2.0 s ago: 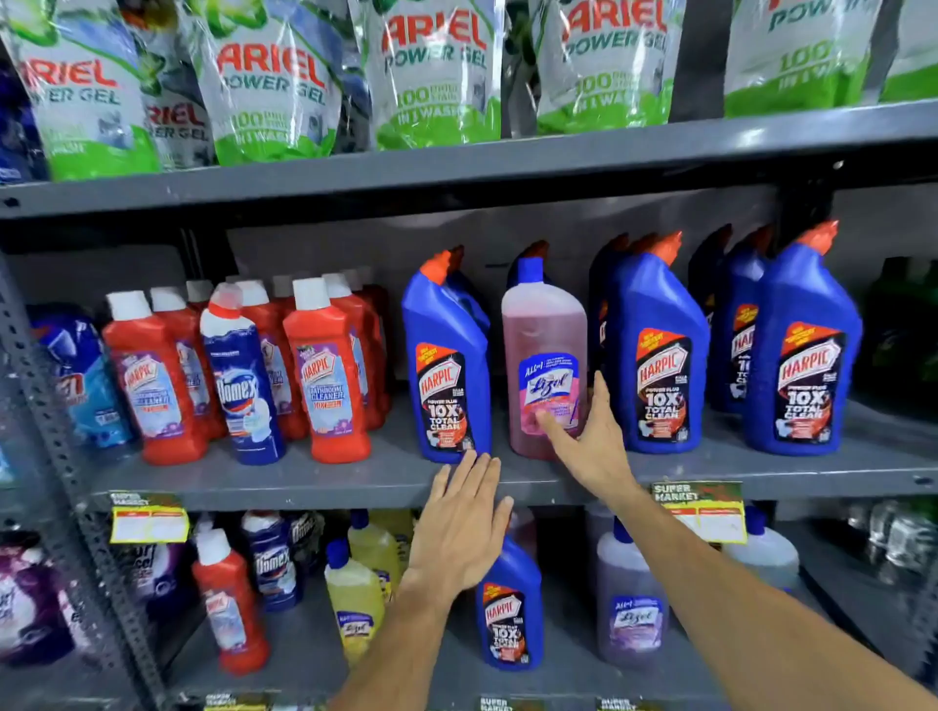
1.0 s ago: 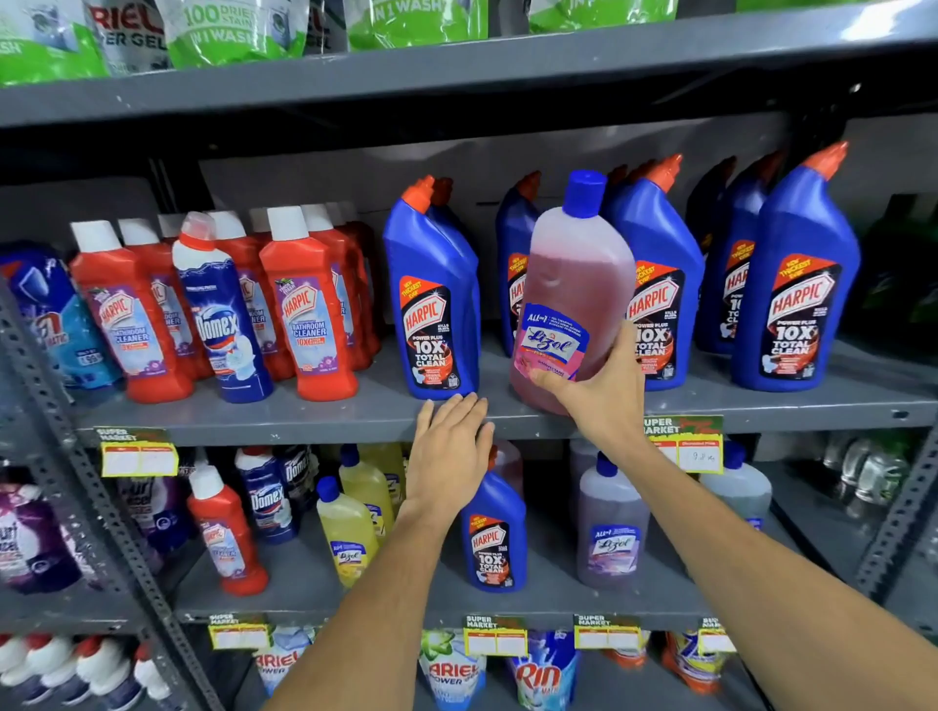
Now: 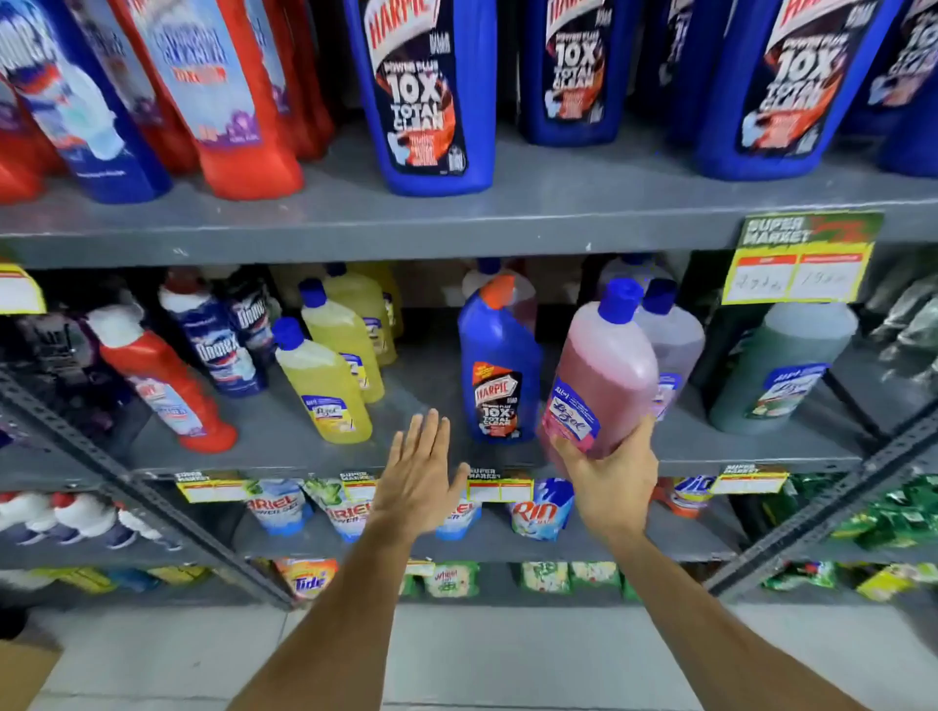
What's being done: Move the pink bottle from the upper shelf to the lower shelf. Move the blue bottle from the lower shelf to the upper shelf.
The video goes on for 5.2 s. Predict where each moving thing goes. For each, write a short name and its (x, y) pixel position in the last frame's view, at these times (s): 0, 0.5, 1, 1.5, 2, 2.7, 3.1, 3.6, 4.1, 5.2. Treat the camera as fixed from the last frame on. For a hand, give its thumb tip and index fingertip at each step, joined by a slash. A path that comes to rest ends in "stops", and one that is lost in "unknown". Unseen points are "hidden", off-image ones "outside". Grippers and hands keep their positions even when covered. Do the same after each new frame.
pink Lizol bottle: (601, 377) (574, 367) (573, 352) (571, 361) stops
blue Harpic bottle: (498, 361) (498, 361) (498, 361) (493, 355) (490, 370) (516, 409) (585, 183) outside outside outside
left hand: (465, 459)/(441, 413) (458, 462)/(438, 428) (457, 460)/(438, 426) (443, 459)/(421, 428) (443, 459)/(423, 426) (421, 438)/(389, 393) (409, 274)/(338, 187) (455, 225)/(404, 185) (456, 220)/(404, 187) (455, 223)/(403, 200)
right hand: (551, 432)/(611, 410) (545, 426)/(587, 402) (550, 419)/(573, 410) (496, 380)/(526, 323) (483, 399)/(519, 347) (518, 449)/(545, 407) (577, 245)/(637, 164) outside (597, 171)/(665, 81) (597, 173)/(641, 88)

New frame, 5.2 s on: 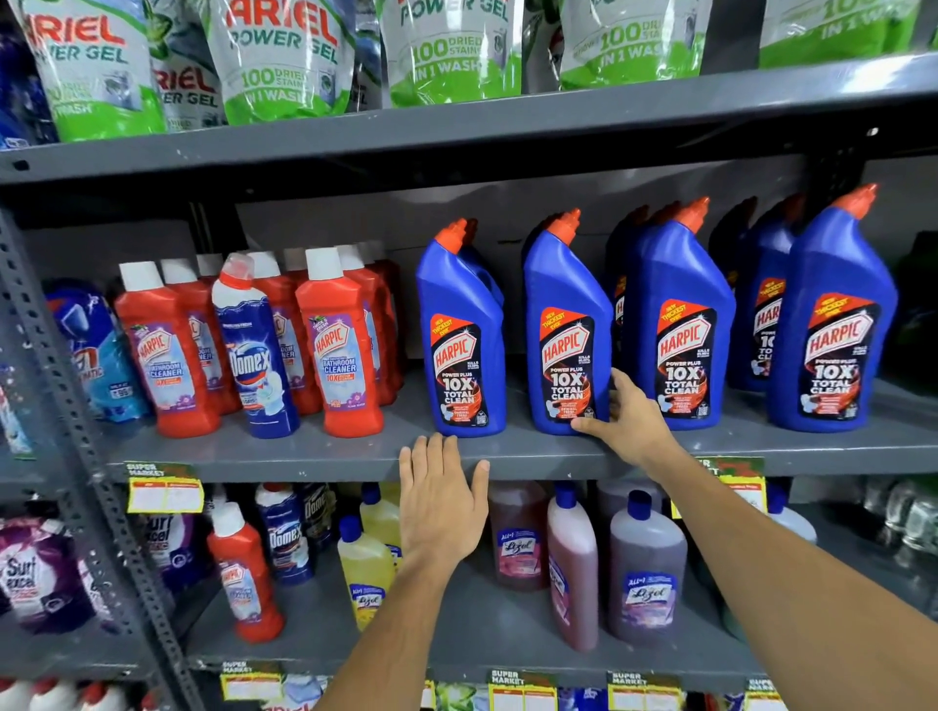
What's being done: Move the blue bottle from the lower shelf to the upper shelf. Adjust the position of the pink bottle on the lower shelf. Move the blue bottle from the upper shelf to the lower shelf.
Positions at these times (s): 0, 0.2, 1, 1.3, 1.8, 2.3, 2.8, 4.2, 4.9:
pink Lizol bottle: (573, 569) (573, 569) (573, 569) (568, 556) (548, 556) (529, 556) (523, 560) (519, 553) (519, 553)
blue Harpic bottle: (567, 325) (567, 327) (559, 427) stops
left hand: (480, 461)/(447, 441) (480, 462)/(447, 439) (480, 582)/(447, 526) (472, 652)/(450, 609) (456, 661)/(441, 625) (455, 659)/(441, 619) (456, 660)/(441, 618) (455, 655)/(433, 606) (217, 497)/(169, 451)
right hand: (571, 427)/(594, 375) (571, 426)/(594, 377) (549, 544)/(573, 518) (552, 592)/(597, 538) (550, 597)/(569, 565) (533, 607)/(544, 562) (520, 625)/(536, 573) (525, 641)/(563, 597) (317, 507)/(316, 454)

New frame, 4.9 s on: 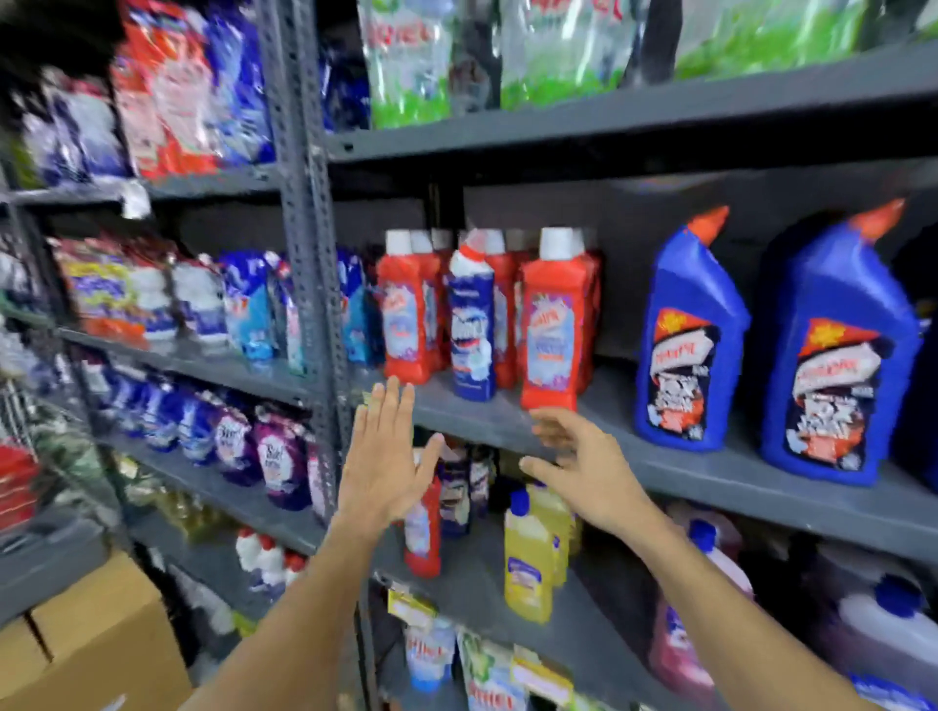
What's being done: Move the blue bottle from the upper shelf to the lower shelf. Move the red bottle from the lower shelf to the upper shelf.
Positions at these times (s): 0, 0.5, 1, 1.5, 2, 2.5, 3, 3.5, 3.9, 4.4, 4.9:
blue Domex bottle: (471, 318) (454, 313) (459, 314) (453, 322) (419, 471) (436, 508) (460, 486) stops
red Harpic bottle: (422, 525) (422, 525) (422, 525) (422, 525) (422, 525) (422, 525) (422, 525) (422, 525) (419, 501) (455, 536) (408, 453)
left hand: (437, 435)/(406, 388) (409, 411)/(401, 379) (411, 409)/(405, 385) (409, 409)/(399, 375) (388, 532)/(375, 497) (402, 569)/(394, 537) (402, 571)/(398, 543) (401, 571)/(398, 543) (400, 571)/(397, 543) (401, 575)/(398, 544) (358, 451)/(342, 416)
right hand: (521, 469)/(527, 420) (444, 372)/(484, 335) (454, 358)/(494, 329) (437, 370)/(476, 339) (417, 527)/(445, 489) (442, 558)/(470, 527) (474, 533)/(497, 505) (468, 564)/(482, 554) (409, 528)/(431, 507) (443, 567)/(462, 541) (404, 486)/(417, 460)

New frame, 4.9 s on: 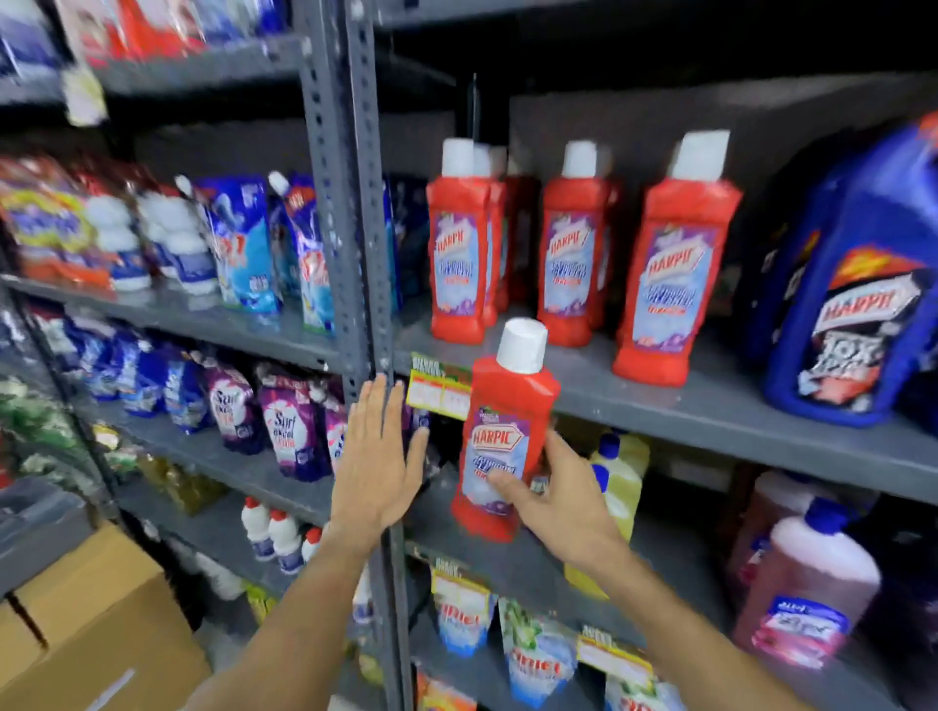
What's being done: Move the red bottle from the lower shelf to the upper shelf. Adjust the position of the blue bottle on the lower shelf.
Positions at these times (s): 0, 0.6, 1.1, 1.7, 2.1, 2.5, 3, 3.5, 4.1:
red Harpic bottle: (503, 435) (556, 272) (554, 268) (554, 262) stops
left hand: (422, 428)/(396, 385) (469, 370)/(458, 342) (467, 368)/(459, 347) (466, 369)/(458, 347) (467, 368)/(459, 343) (466, 369)/(459, 345) (459, 374)/(445, 336) (457, 526)/(441, 489) (447, 560)/(431, 531)
right hand: (496, 475)/(509, 442) (543, 291)/(576, 249) (530, 350)/(577, 278) (537, 354)/(576, 291) (534, 351)/(579, 291) (535, 352)/(579, 291) (532, 353)/(589, 286) (504, 500)/(539, 450) (517, 493)/(554, 469)

